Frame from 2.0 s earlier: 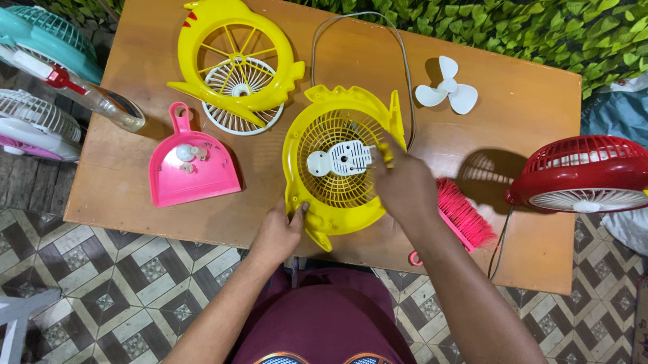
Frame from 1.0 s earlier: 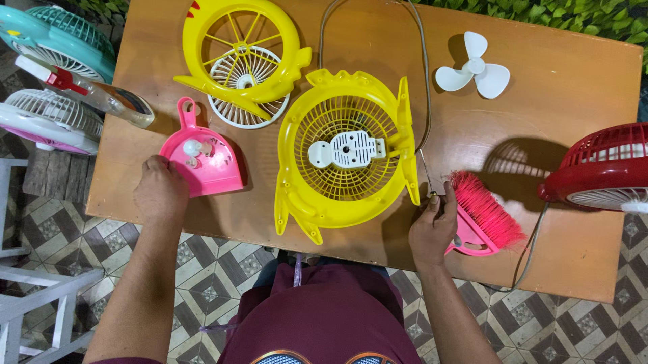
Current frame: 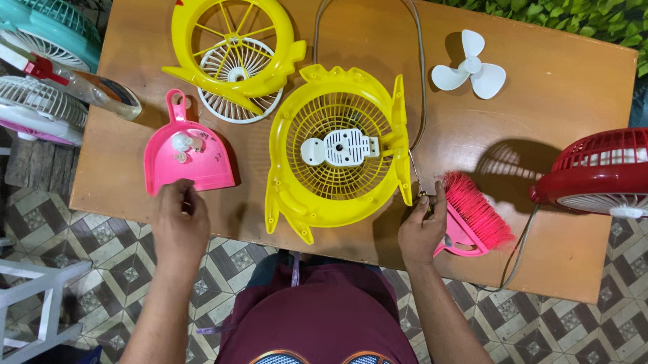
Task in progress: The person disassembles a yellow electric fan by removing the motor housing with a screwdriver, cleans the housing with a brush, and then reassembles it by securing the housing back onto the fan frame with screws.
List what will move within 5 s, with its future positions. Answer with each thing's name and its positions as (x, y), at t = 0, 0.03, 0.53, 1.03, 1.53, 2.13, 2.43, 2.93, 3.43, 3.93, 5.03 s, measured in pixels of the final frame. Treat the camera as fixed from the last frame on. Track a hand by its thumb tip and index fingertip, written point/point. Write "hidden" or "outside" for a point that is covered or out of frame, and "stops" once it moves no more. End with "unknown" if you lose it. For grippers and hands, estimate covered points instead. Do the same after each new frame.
screwdriver with yellow and black handle: (420, 189) (420, 188) (429, 187) (448, 180) (450, 182) (449, 184) (450, 188) (452, 187) (452, 189) (457, 185) (459, 127)
left hand: (197, 191)/(191, 185) (201, 193)/(197, 186) (323, 171)/(324, 161) (381, 124)/(388, 115) (374, 123)/(378, 123) (372, 129)/(376, 127) (373, 128)/(375, 125) (374, 130)/(376, 128) (372, 130)/(375, 128) (373, 131)/(364, 127) (374, 109)/(363, 94)
right hand: (424, 197)/(439, 182) (425, 197)/(439, 181) (431, 196)/(442, 178) (454, 190)/(459, 174) (456, 192)/(459, 173) (456, 193)/(458, 175) (457, 196)/(459, 178) (459, 197)/(461, 180) (459, 199)/(461, 181) (464, 195)/(468, 177) (468, 130)/(467, 114)

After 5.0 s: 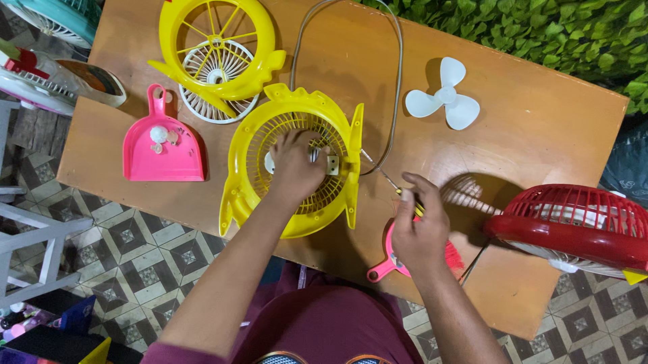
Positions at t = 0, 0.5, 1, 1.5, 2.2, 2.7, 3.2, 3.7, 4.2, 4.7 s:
yellow fan frame with white motor housing: (294, 165) (288, 169) (287, 172) (288, 171) (288, 171) (284, 171) stops
screwdriver with yellow and black handle: (397, 189) (343, 163) (329, 164) (313, 165) hidden hidden hidden (321, 161) hidden hidden
left hand: (327, 151)/(318, 134) (229, 206)/(226, 197) (232, 211)/(236, 207) (233, 210)/(238, 208) (233, 210)/(237, 205) stops
right hand: (403, 194)/(407, 176) (338, 162)/(341, 144) (324, 162)/(329, 145) (304, 163)/(302, 139) (304, 165)/(305, 133) (325, 175)/(317, 150) (310, 170)/(309, 155) (318, 165)/(330, 151) (320, 169)/(310, 136) (318, 173)/(313, 153)

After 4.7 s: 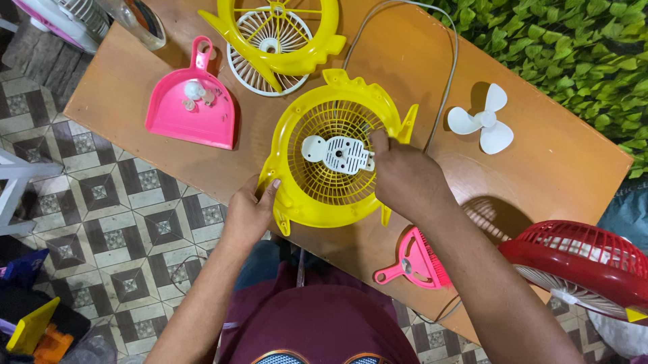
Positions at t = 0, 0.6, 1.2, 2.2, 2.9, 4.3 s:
yellow fan frame with white motor housing: (335, 155) (342, 153) (353, 156) stops
screwdriver with yellow and black handle: hidden hidden (435, 202) (415, 213) stops
white three-blade fan propeller: (486, 119) (486, 119) (486, 119) (517, 128) (279, 338) outside
pink hand brush: (420, 260) (420, 260) (420, 260) (420, 260) (420, 260) outside
left hand: (277, 182)/(272, 177) (279, 180)/(272, 176) (252, 184)/(272, 193) (277, 202)/(281, 205) (274, 335)/(291, 313) outside/(188, 343)
right hand: (384, 165)/(384, 145) (382, 156)/(396, 141) (425, 213)/(446, 194) (518, 156)/(520, 151) (325, 330)/(327, 316) outside

